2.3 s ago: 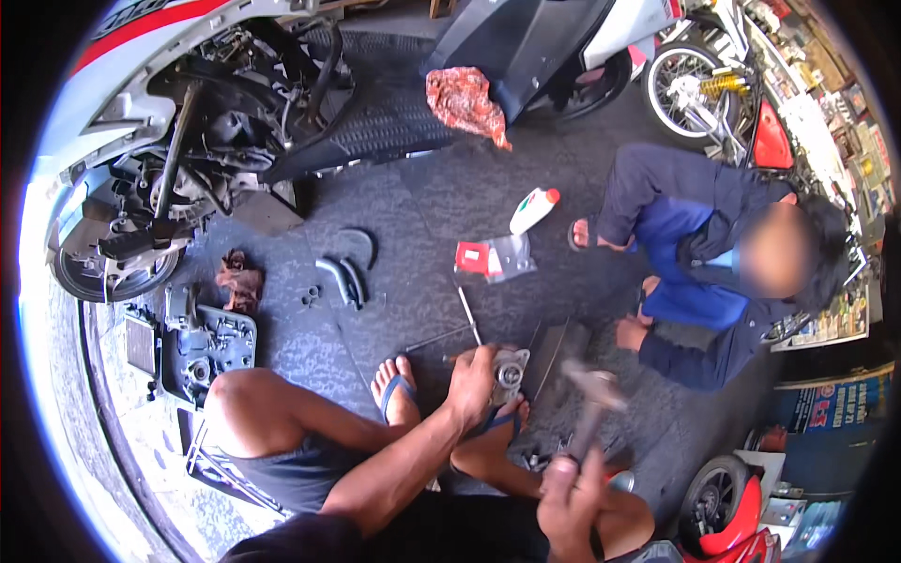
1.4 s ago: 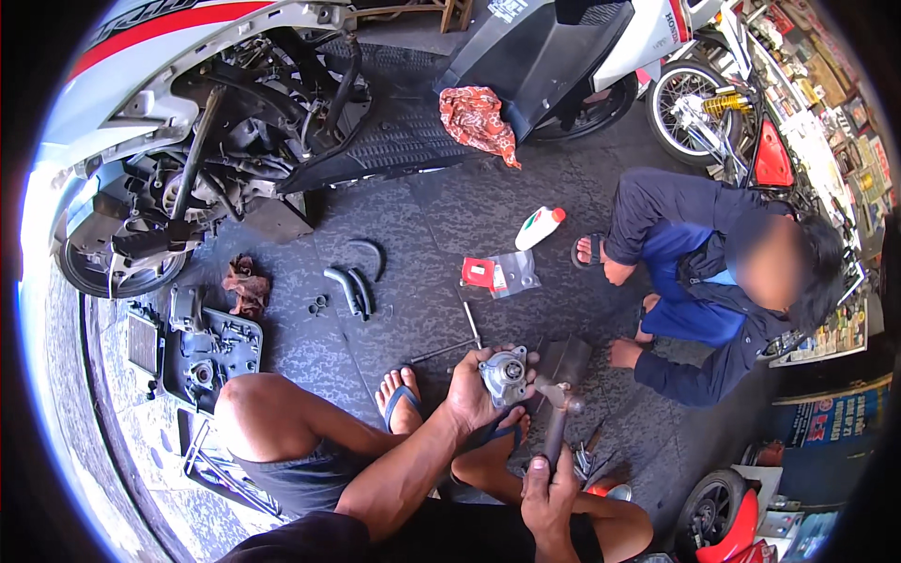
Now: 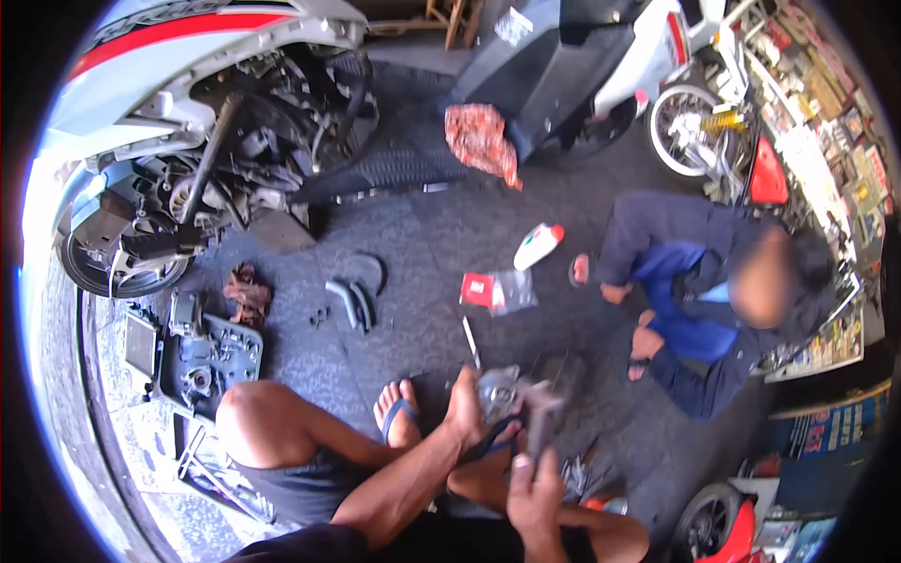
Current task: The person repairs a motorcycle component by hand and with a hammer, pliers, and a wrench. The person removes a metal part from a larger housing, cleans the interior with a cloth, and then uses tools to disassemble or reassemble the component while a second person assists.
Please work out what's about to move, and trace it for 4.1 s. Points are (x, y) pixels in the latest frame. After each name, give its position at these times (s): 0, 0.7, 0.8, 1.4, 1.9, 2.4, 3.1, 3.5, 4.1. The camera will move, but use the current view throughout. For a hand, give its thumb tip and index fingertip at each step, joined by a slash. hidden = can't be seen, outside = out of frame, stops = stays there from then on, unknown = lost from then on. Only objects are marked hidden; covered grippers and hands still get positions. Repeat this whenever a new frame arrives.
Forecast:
hammer: (539, 419) (582, 431) (587, 446) (603, 463) (540, 412) hidden hidden hidden hidden
silver pump housing: (497, 393) (494, 389) (495, 388) (491, 388) (494, 392) (473, 375) (560, 422) (569, 432) (563, 435)
impeller with shaft: hidden hidden hidden hidden hidden hidden (487, 378) (471, 353) hidden
left hand: (478, 364)/(514, 368) (474, 364)/(513, 368) (473, 364)/(513, 369) (473, 364)/(511, 369) (479, 366)/(511, 371) (454, 349)/(485, 352) (465, 346)/(491, 351) (478, 363)/(481, 353) (452, 382)/(435, 367)
right hand: (526, 461)/(538, 446) (538, 467)/(547, 440) (526, 464)/(538, 442) (527, 468)/(535, 448) (526, 454)/(532, 438) (463, 447)/(492, 429) (567, 449)/(569, 401) (589, 464)/(574, 407) (588, 467)/(570, 403)

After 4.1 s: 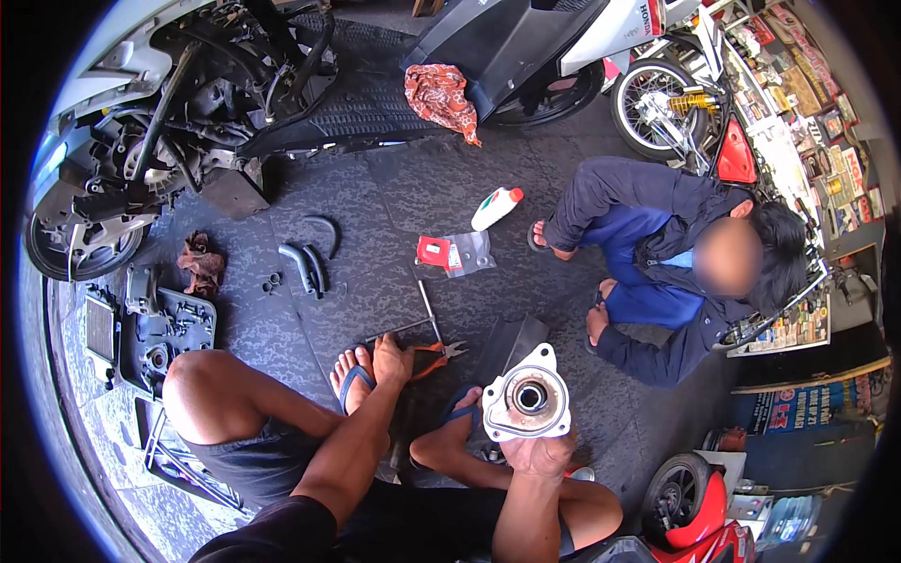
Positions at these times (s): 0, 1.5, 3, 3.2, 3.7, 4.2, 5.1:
silver pump housing: (528, 397) (551, 399) (541, 410) (539, 401) (530, 399) (510, 405) (519, 412)
left hand: (409, 348)/(392, 333) (536, 422)/(541, 396) (393, 303)/(387, 307) (415, 289)/(411, 299) (526, 416)/(524, 383) (502, 411)/(500, 395) (514, 421)/(513, 405)
right hand: (557, 431)/(533, 362) (555, 431)/(567, 371) (567, 436)/(542, 377) (569, 430)/(548, 368) (546, 423)/(547, 374) (519, 417)/(519, 390) (532, 430)/(528, 393)

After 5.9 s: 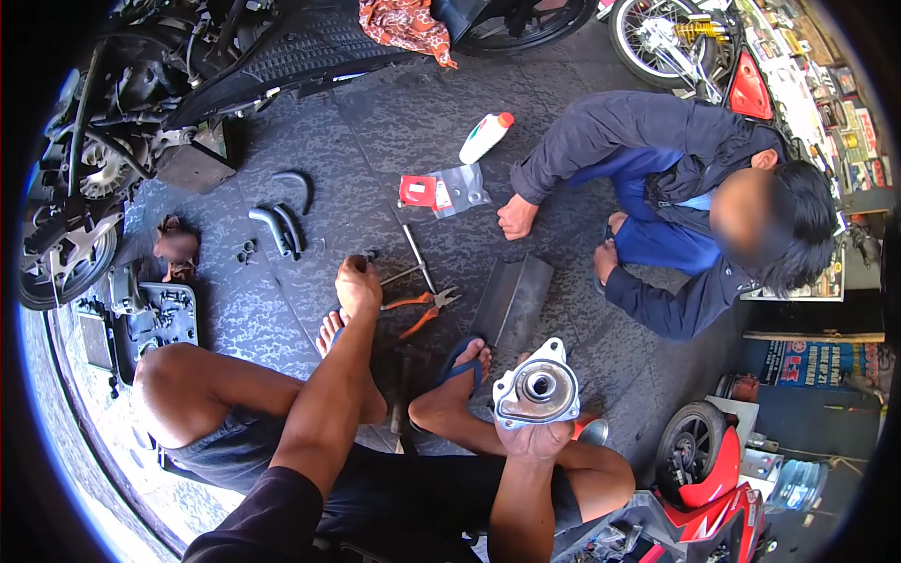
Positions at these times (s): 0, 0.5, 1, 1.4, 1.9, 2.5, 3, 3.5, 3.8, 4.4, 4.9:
silver pump housing: (538, 387) (516, 365) (492, 374) (465, 412) (465, 393) (448, 397) (477, 299) (489, 312) (497, 308) (505, 301) (518, 315)
left hand: (369, 263)/(364, 262) (463, 308)/(526, 325) (473, 338)/(522, 342) (458, 378)/(471, 345) (441, 358)/(477, 345) (422, 351)/(449, 366) (465, 266)/(485, 282) (480, 279)/(496, 292) (489, 277)/(504, 288) (495, 273)/(509, 283) (505, 284)/(517, 295)
right hand: (563, 419)/(551, 352) (514, 389)/(552, 349) (493, 397)/(525, 364) (473, 417)/(477, 393) (459, 415)/(475, 371) (549, 460)/(568, 439) (563, 431)/(560, 429) (539, 413)/(533, 420) (509, 429)/(509, 434) (520, 429)/(519, 429) (488, 419)/(489, 419)

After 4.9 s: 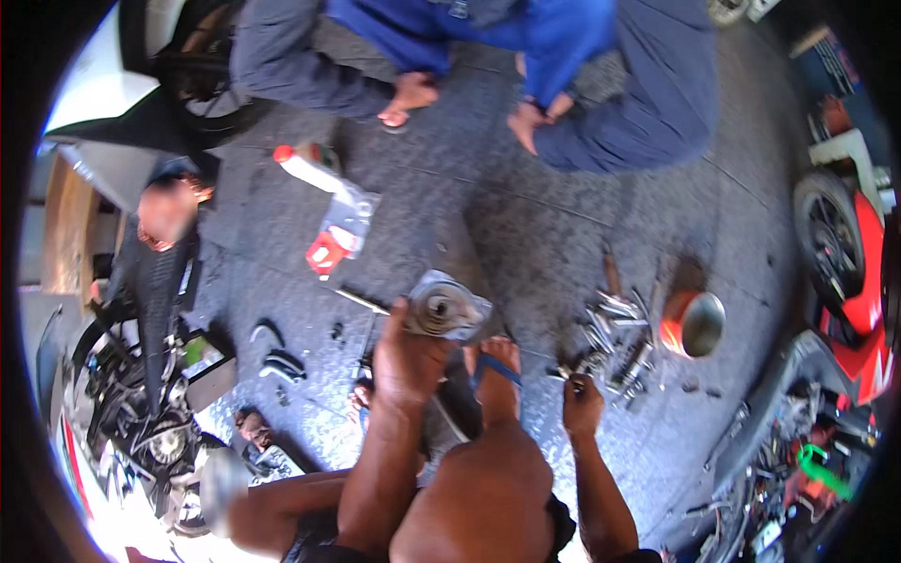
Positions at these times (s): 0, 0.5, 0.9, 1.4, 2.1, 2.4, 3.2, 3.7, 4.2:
silver pump housing: (446, 308) (493, 332) (484, 341) (514, 348) (485, 264) (472, 245) (458, 246) (434, 235) (447, 214)
left hand: (394, 299)/(431, 288) (472, 327)/(483, 318) (447, 332)/(473, 323) (446, 329)/(459, 324) (439, 243)/(468, 248) (438, 239)/(448, 254) (413, 241)/(427, 249) (385, 233)/(396, 238) (361, 261)/(363, 272)
right hand: (567, 381)/(570, 377) (480, 362)/(509, 294) (468, 374)/(499, 307) (541, 366)/(499, 317) (477, 296)/(499, 219) (484, 259)/(504, 218) (496, 251)/(491, 242) (510, 289)/(506, 278) (688, 373)/(687, 373)

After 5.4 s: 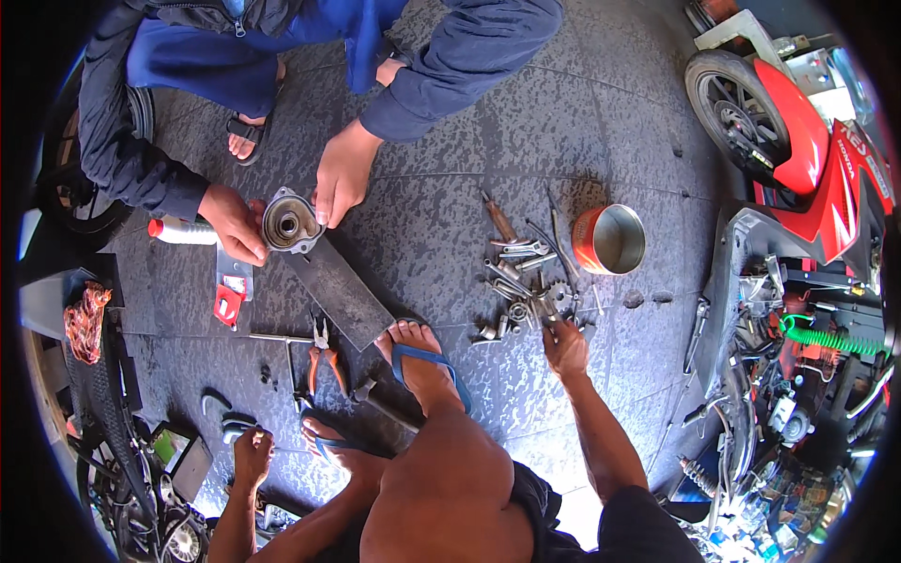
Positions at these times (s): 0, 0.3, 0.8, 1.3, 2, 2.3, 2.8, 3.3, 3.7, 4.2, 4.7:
hammer: (386, 405) (386, 405) (386, 405) (386, 405) (409, 418) (411, 422) (413, 425) (385, 418) (344, 428) (461, 300) (375, 303)
T-handle socket wrench: (286, 342) (286, 342) (286, 342) (286, 342) (208, 357) (212, 282) (237, 271) (253, 262) (258, 245) (268, 219) (276, 182)
left hand: (267, 435)/(269, 439) (270, 434)/(272, 437) (289, 420)/(290, 417) (304, 359)/(298, 356) (228, 351)/(228, 332) (236, 279)/(238, 257) (269, 262)/(269, 243) (279, 251)/(278, 237) (277, 237)/(269, 245) (274, 224)/(270, 233) (283, 228)/(286, 217)
right hand: (544, 329)/(546, 326) (518, 300)/(518, 290) (525, 286)/(524, 279) (450, 330)/(449, 324) (393, 415)/(405, 401) (390, 414)/(399, 406) (389, 419)/(401, 411) (374, 428)/(384, 413) (345, 438)/(349, 423) (457, 321)/(461, 323) (387, 262)/(389, 214)

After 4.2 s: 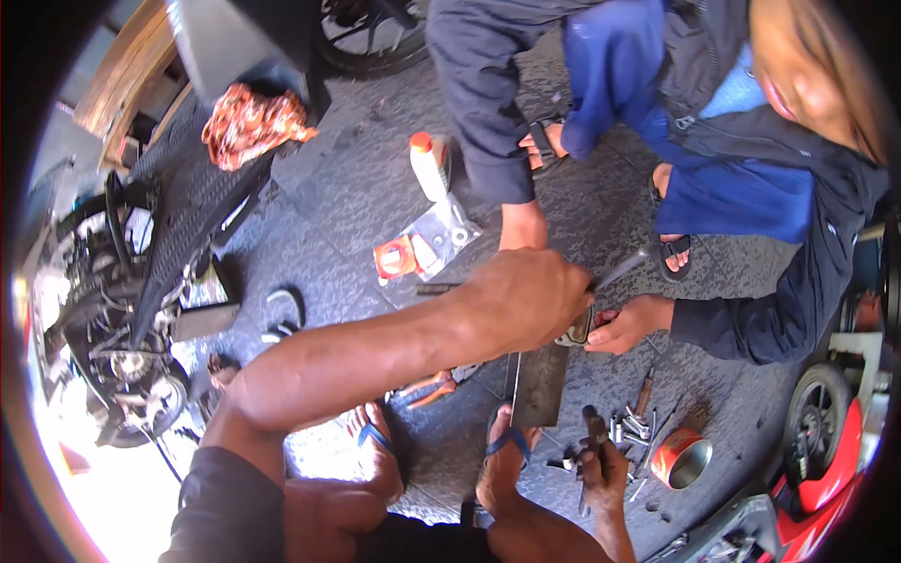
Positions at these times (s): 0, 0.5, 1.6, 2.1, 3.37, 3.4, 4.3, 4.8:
hammer: (595, 439) (562, 405) stops
silver pump housing: (577, 327) (577, 327) (563, 258) (566, 262) (558, 257) (557, 258) (563, 304) (561, 311)
T-handle socket wrench: (570, 289) (604, 265) (568, 219) (585, 211) (574, 206) (574, 205) (586, 248) (576, 265)
left hand: (581, 304)/(557, 296) (579, 311)/(578, 298) (558, 242)/(557, 223) (558, 239)/(555, 216) (567, 227)/(557, 195) (569, 228)/(559, 195) (568, 273)/(560, 259) (557, 281)/(555, 273)
right hand: (583, 452)/(579, 452) (597, 387)/(629, 360) (589, 260)/(590, 253) (590, 260)/(589, 257) (579, 259)/(588, 267) (578, 258)/(587, 264) (564, 309)/(567, 288) (561, 316)/(565, 291)

